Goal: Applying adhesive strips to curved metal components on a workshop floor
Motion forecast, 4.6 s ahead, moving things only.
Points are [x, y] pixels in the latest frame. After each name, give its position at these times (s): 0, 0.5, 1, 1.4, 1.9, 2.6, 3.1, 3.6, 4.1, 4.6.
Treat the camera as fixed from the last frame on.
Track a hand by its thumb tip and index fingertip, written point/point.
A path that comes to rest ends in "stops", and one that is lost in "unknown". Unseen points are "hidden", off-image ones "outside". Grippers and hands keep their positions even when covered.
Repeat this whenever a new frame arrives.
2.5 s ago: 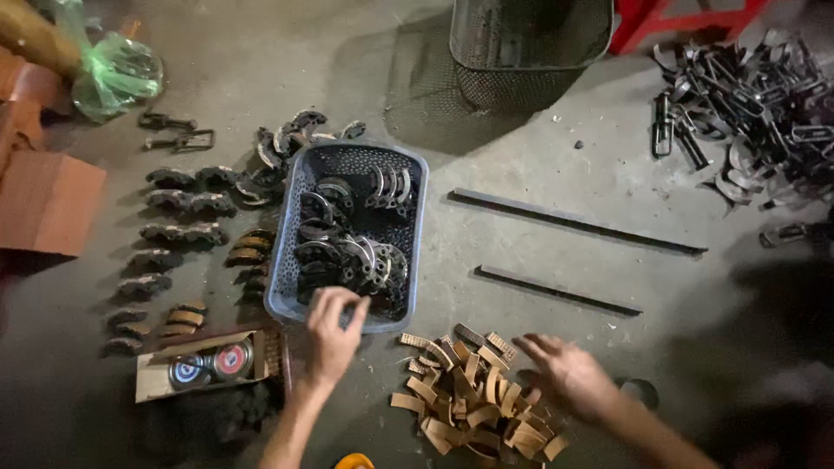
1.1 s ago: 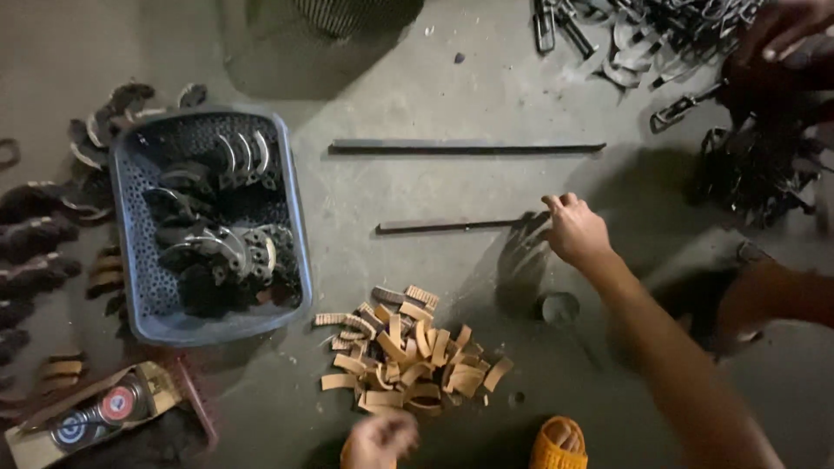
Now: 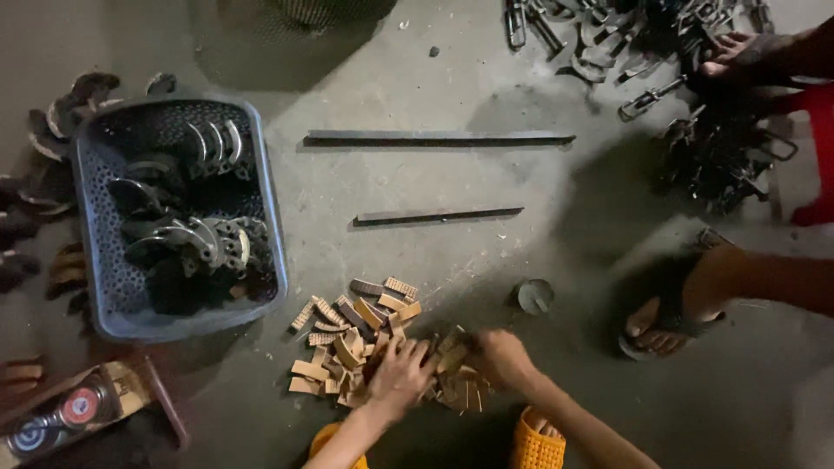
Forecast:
tan curved lining strip: hidden [480, 257] [465, 242] stops
tan curved lining strip: hidden hidden [428, 303] [455, 292] [452, 289] [447, 284] stops
dark curved brake shoe: hidden hidden hidden hidden hidden hidden hidden [157, 249] [108, 280] [120, 285]
left hand: [434, 369]/[441, 347] [399, 311]/[400, 305] [402, 325]/[407, 303] [341, 352]/[341, 340] [207, 259]/[179, 261] [143, 297]/[127, 289] [147, 290]/[155, 299] [166, 280]/[162, 261] [126, 296]/[115, 282] [155, 315]/[150, 302]
right hand: [472, 361]/[483, 350] [479, 274]/[484, 256] [436, 306]/[440, 295] [454, 287]/[450, 273] [411, 327]/[404, 317] [411, 330]/[405, 320] [417, 334]/[415, 327] [414, 336]/[413, 327] [424, 331]/[421, 326] [422, 331]/[420, 321]

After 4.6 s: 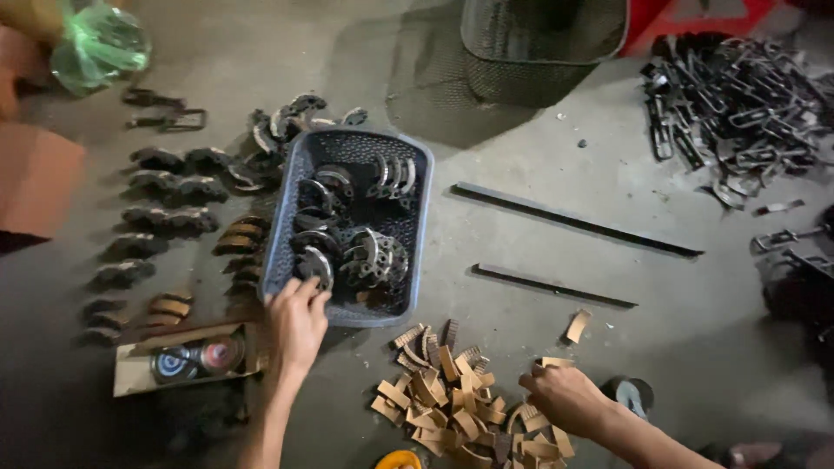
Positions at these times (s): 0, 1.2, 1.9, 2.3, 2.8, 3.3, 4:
dark curved brake shoe: [317, 267] [446, 291] stops
dark curved brake shoe: hidden [303, 270] [448, 338] [476, 291] [478, 295] stops
dark curved brake shoe: hidden hidden hidden [365, 246] [361, 251] [319, 317] [470, 322]
dark curved brake shoe: hidden hidden hidden hidden hidden [359, 265] [506, 268]
left hand: [329, 300]/[328, 288] [300, 285]/[300, 289] [455, 335]/[449, 330] [460, 318]/[460, 304] [365, 285]/[359, 268] [330, 353]/[319, 337] [471, 343]/[469, 327]
right hand: [533, 399]/[532, 389] [534, 369]/[528, 355] [551, 309]/[550, 304] [531, 300]/[536, 299] [427, 285]/[427, 279] [371, 289]/[374, 276] [512, 280]/[518, 287]

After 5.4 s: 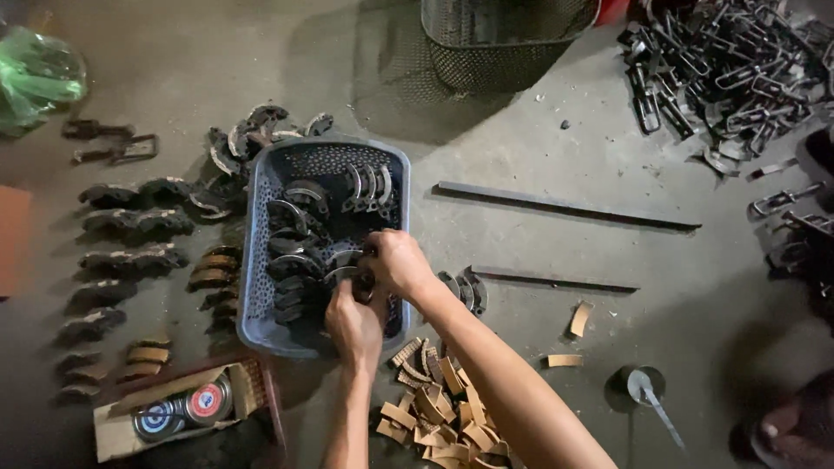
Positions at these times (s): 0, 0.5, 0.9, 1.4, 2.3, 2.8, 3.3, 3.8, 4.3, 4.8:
gray curved brake shoe: [341, 275] [415, 314] [452, 301] [449, 307] [449, 307] [449, 307] hidden hidden hidden hidden
gray curved brake shoe: [352, 253] [423, 211] [479, 283] [463, 298] [463, 298] [463, 298] hidden hidden hidden hidden
silver-edged brake shoe: hidden hidden hidden [335, 278] [332, 269] [445, 336] [435, 294] stops
silver-edged brake shoe: hidden hidden hidden [352, 279] [365, 273] [516, 277] [476, 281] [454, 298] stops
gray curved brake shoe: hidden hidden hidden hidden hidden hidden hidden hidden [346, 283] [414, 305]
left hand: [355, 290]/[360, 283] [432, 341]/[418, 324] [465, 328]/[457, 319] [332, 309]/[327, 288] [331, 301]/[330, 287] [448, 347]/[446, 327] [441, 327]/[441, 312] [435, 325]/[437, 305] [356, 323]/[348, 313] [427, 339]/[419, 330]
right hand: [367, 264]/[371, 254] [439, 235]/[438, 230] [480, 289]/[482, 282] [379, 299]/[378, 298] [369, 301]/[375, 295] [513, 282]/[514, 282] [485, 309]/[482, 315] [444, 331]/[450, 333] [471, 321]/[471, 326] [514, 320]/[514, 325]

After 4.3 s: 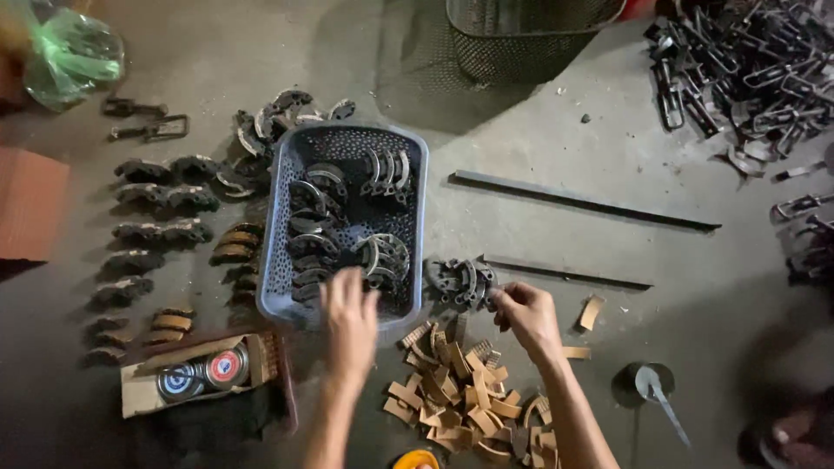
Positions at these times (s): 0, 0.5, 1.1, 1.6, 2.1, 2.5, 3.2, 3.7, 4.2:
gray curved brake shoe: [370, 257] [439, 284] [528, 310] stops
dark curved brake shoe: hidden hidden hidden [379, 276] [500, 296] [518, 312] stops
dark curved brake shoe: hidden hidden hidden hidden hidden hidden [378, 265] [516, 256] [522, 312]
silver curved brake shoe: hidden hidden hidden hidden hidden hidden hidden [381, 249] [382, 230]
left hand: [378, 296]/[371, 286] [446, 314]/[438, 306] [452, 312]/[451, 305] [360, 264]/[359, 257] [395, 264]/[400, 258] [395, 252]/[399, 249] [359, 255]/[365, 250] [387, 256]/[394, 250] [376, 246]/[372, 239]
right hand: [489, 300]/[489, 306] [532, 303]/[531, 308] [561, 306]/[556, 312] [394, 287]/[396, 290] [467, 307]/[480, 306] [536, 328]/[540, 329] [396, 272]/[397, 272] [513, 279]/[528, 282] [565, 321]/[570, 319]

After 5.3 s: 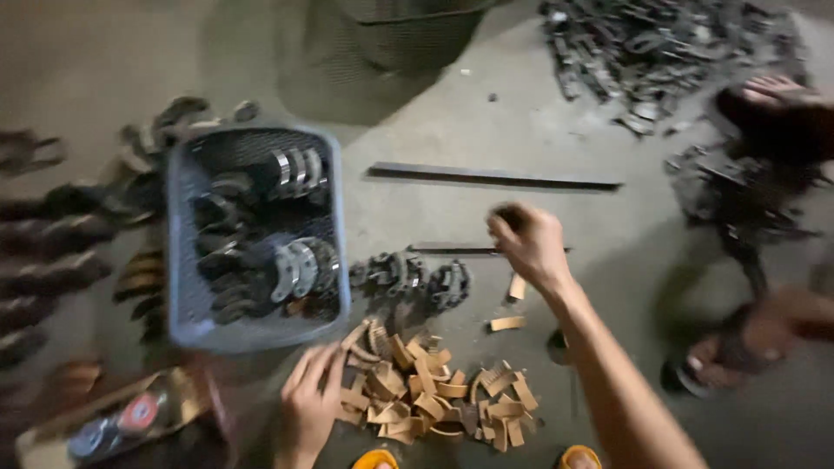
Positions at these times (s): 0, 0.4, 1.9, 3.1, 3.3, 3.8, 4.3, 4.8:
small adhesive tin: [563, 347] [563, 347] [563, 347] [528, 306] [532, 309] [532, 319] [526, 313] [526, 307]
thin metal spatula: [591, 357] [591, 357] [591, 357] [591, 357] [591, 357] [565, 325] [561, 322] [547, 318]
silver brake shoe with pale face: [284, 272] [284, 272] [284, 272] [284, 272] [284, 272] [284, 272] [284, 272] [276, 294]
left hand: [348, 361]/[343, 347] [449, 386]/[423, 339] [430, 387]/[417, 363] [496, 354]/[502, 334] [528, 342]/[520, 292] [529, 343]/[517, 287] [522, 337]/[506, 285] [269, 315]/[253, 293]
right hand: [496, 218]/[495, 220] [491, 376]/[487, 345] [569, 178]/[561, 170] [545, 317]/[534, 279] [557, 329]/[571, 298] [566, 334]/[564, 334] [574, 345]/[559, 337] [561, 331]/[556, 327]

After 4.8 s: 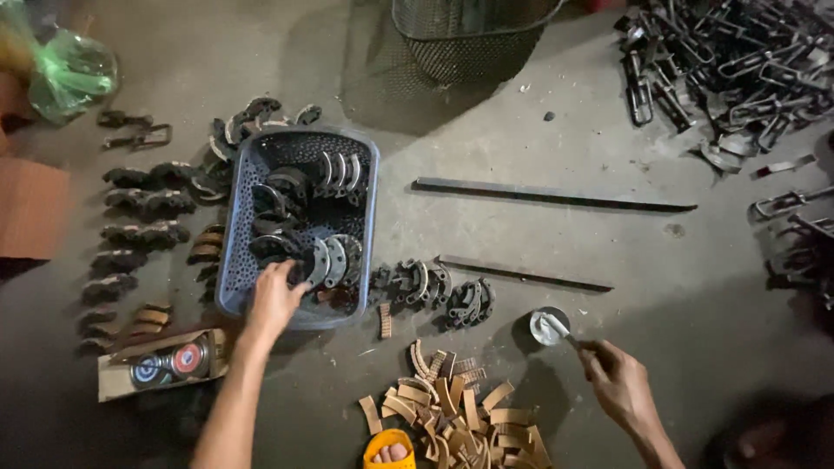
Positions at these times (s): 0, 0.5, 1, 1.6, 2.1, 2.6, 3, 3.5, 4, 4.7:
thin metal spatula: [571, 339] [598, 342] [618, 346] outside [812, 432] [774, 428] [797, 419] [759, 407] [772, 424] [773, 406]
silver brake shoe with pale face: [317, 264] [302, 253] [404, 283] [549, 338] [546, 343] [543, 344] [549, 355] [544, 354] [548, 358] [554, 406]
left hand: [306, 281]/[296, 259] [297, 285]/[291, 266] [397, 325]/[399, 291] [570, 396]/[559, 350] [565, 406]/[562, 377] [561, 405]/[554, 366] [566, 417]/[556, 380] [562, 420]/[559, 386] [564, 421]/[556, 377] [556, 452]/[555, 413]
right hand: [587, 357]/[583, 351] [586, 366]/[583, 363] [580, 353]/[572, 361] [629, 399]/[622, 391] [619, 400]/[619, 387] [629, 412]/[634, 403] [623, 401]/[628, 402] [626, 409]/[621, 406] [618, 417]/[625, 417] [638, 403]/[632, 411]

